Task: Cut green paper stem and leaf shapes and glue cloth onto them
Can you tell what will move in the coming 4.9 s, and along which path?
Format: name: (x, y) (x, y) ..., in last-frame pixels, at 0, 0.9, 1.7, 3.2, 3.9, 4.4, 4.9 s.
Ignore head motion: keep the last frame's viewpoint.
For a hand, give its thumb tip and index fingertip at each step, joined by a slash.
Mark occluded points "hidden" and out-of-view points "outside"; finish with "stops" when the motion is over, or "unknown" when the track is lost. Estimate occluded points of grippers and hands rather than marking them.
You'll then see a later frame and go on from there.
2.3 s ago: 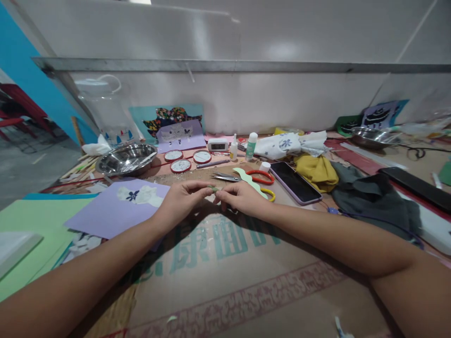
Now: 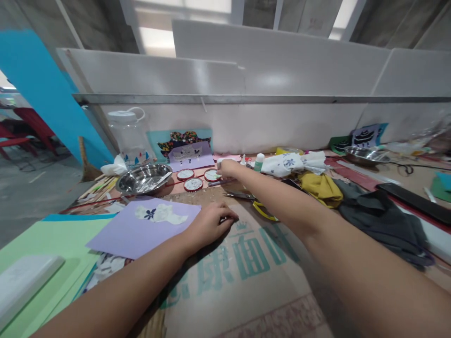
white squeeze glue bottle with yellow label: (243, 161) (243, 161) (243, 161) (243, 161) (243, 161) (240, 163) (258, 162)
right hand: (216, 175)/(218, 172) (254, 206)/(248, 192) (257, 185)/(252, 176) (264, 153)/(254, 151) (249, 155)/(248, 141) (235, 160)/(236, 164) (263, 143)/(248, 163)

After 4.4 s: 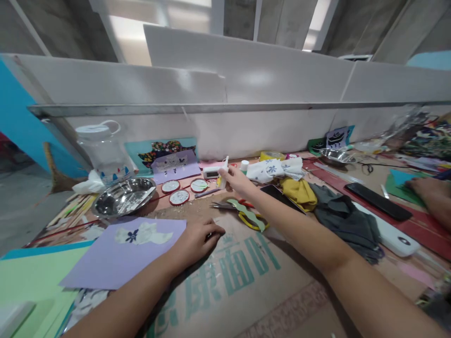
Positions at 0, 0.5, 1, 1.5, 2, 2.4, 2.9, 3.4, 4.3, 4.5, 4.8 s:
wavy green paper stem: (247, 213) (247, 213) (247, 213) (249, 217) (251, 219) (248, 218) (232, 241) (210, 243) (207, 249) stops
white squeeze glue bottle with yellow label: (223, 175) (236, 186) (244, 190) (238, 205) (245, 193) (239, 199) (234, 215) (242, 208) (223, 221) (222, 225) (225, 217)
left hand: (217, 234)/(224, 234) (219, 234)/(224, 235) (219, 234)/(224, 234) (218, 234)/(224, 234) (218, 230)/(222, 227) (218, 230)/(222, 229) (222, 229)/(220, 238) (209, 233)/(209, 225) (203, 214)/(206, 208) (211, 222)/(201, 228) (173, 198)/(168, 207)
right hand: (218, 172)/(220, 176) (239, 171)/(227, 185) (237, 204)/(236, 193) (241, 213)/(234, 205) (242, 205)/(239, 199) (238, 207)/(235, 200) (221, 228)/(228, 222) (244, 189)/(233, 209) (219, 230)/(215, 220) (220, 233)/(215, 221) (223, 227)/(218, 215)

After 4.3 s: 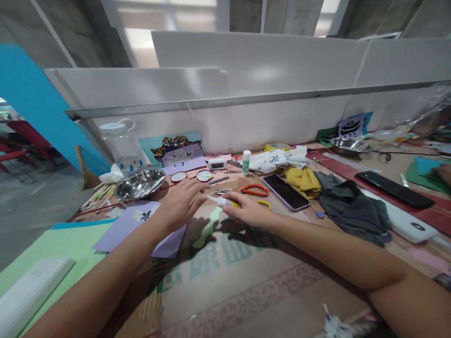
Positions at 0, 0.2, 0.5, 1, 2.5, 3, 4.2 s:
wavy green paper stem: (210, 225) (210, 225) (210, 225) (210, 225) (225, 233) stops
white squeeze glue bottle with yellow label: (223, 202) (223, 206) (226, 200) (226, 200) (237, 204) (232, 208) (234, 207)
left hand: (205, 193)/(208, 190) (212, 201)/(204, 208) (179, 182)/(176, 191) (176, 192)/(180, 191) (229, 237)/(224, 213) stops
right hand: (219, 209)/(217, 202) (221, 213)/(217, 204) (224, 208)/(220, 198) (224, 209)/(222, 196) (227, 199)/(228, 210) (219, 209)/(226, 217) (222, 210)/(226, 212)

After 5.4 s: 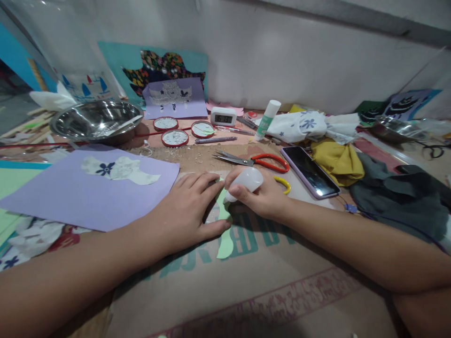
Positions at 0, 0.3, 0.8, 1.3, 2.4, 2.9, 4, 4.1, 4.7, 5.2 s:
white squeeze glue bottle with yellow label: (245, 183) (246, 184) (256, 173) (252, 178) (246, 179) (250, 162) (248, 176) (247, 176) (247, 177) (257, 177)
right hand: (225, 187)/(228, 190) (228, 192)/(228, 189) (236, 179)/(242, 166) (232, 181)/(233, 188) (224, 185)/(229, 190) (238, 166)/(242, 154) (227, 176)/(232, 185) (227, 176)/(232, 186) (226, 177)/(232, 186) (238, 181)/(236, 169)

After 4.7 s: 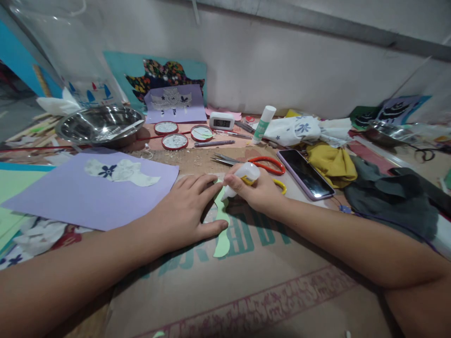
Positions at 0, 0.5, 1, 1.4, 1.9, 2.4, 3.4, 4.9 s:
left hand: (225, 223)/(226, 186) (228, 224)/(223, 187) (221, 216)/(221, 188) (222, 217)/(222, 185) (221, 217)/(222, 187) (222, 217)/(224, 186) (223, 217)/(222, 188) (220, 211)/(219, 180)
right hand: (222, 178)/(229, 187) (234, 181)/(232, 170) (232, 176)/(235, 179) (225, 179)/(230, 186) (221, 188)/(226, 188) (220, 192)/(222, 188) (220, 184)/(229, 192) (227, 172)/(233, 181)

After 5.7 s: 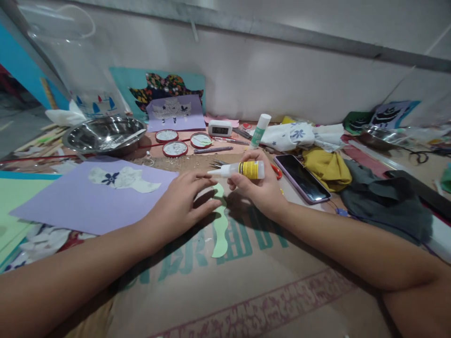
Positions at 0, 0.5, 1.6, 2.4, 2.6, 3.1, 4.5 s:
white squeeze glue bottle with yellow label: (242, 170) (234, 175) (229, 177) (242, 176) (241, 170) (237, 174) (243, 177)
left hand: (220, 203)/(218, 187) (221, 188)/(222, 178) (210, 181)/(215, 183) (220, 212)/(219, 186) (217, 202)/(222, 189) (204, 184)/(196, 187) (199, 172)/(195, 176)
right hand: (230, 175)/(243, 165) (226, 184)/(224, 166) (225, 189)/(219, 166) (229, 173)/(230, 178) (227, 175)/(226, 163) (218, 181)/(220, 168) (232, 184)/(226, 172)

